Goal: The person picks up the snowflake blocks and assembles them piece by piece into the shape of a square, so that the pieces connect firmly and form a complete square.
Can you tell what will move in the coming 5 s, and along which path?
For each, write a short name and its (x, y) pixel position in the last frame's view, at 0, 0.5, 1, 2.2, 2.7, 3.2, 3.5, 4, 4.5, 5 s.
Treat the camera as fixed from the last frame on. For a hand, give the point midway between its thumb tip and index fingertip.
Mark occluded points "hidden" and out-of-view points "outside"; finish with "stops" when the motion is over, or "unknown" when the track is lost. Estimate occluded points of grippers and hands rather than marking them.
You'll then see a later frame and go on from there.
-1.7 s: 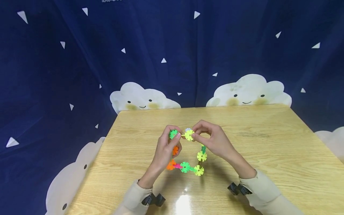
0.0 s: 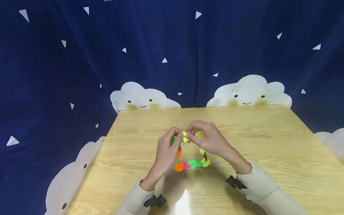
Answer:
multicolored snowflake block square frame: (192, 164) (186, 167) (185, 168) (185, 170) (180, 173) (180, 174) (181, 173) (182, 172) (187, 172) (187, 172)
white snowflake block: (188, 130) (188, 130) (188, 130) (191, 134) (195, 137) (192, 134) (192, 129) (191, 134) (189, 139) (189, 137)
left hand: (185, 135) (178, 134) (176, 135) (179, 135) (177, 137) (178, 138) (178, 138) stops
right hand: (188, 136) (195, 124) (192, 126) (191, 134) (195, 138) (193, 134) (195, 130) (195, 134) (193, 140) (193, 139)

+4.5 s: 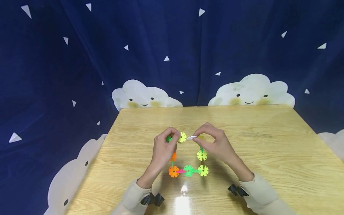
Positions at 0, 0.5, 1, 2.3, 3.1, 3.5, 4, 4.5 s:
left hand: (182, 135) (182, 135) (183, 137) (181, 137) (184, 134) (186, 136) (188, 137) (189, 138)
right hand: (195, 139) (195, 138) (195, 138) (201, 131) (202, 139) stops

